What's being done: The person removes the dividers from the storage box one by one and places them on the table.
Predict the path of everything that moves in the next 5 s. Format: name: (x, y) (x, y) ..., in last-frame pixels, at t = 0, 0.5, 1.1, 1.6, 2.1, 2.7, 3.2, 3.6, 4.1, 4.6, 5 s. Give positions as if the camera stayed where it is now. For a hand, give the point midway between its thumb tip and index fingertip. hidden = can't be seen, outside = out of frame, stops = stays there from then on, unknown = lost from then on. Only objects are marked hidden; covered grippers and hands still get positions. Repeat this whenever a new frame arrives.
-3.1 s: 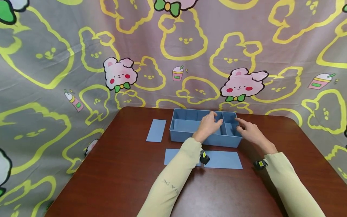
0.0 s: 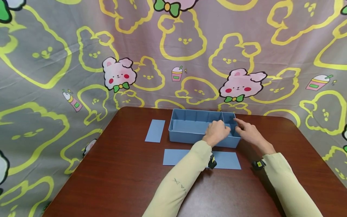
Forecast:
blue plastic divider: (223, 122) (224, 120) (225, 119) (224, 117) (222, 116) (215, 113) (212, 113) (210, 112) (205, 111) (198, 111) (191, 115)
left hand: (225, 131) (226, 130) (227, 127) (226, 125) (222, 118) (212, 114) (210, 113) (207, 112) (202, 110) (194, 110) (187, 114)

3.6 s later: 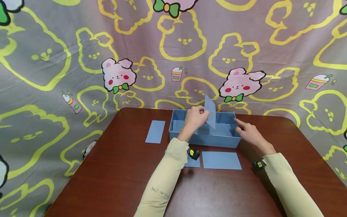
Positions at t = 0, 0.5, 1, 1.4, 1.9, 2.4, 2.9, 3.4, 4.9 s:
blue plastic divider: (210, 112) (206, 111) (199, 111) (192, 115) (180, 118) (170, 122) (161, 122) (154, 121) (137, 129)
left hand: (207, 111) (202, 110) (195, 110) (188, 114) (174, 118) (164, 122) (155, 122) (147, 122) (132, 130)

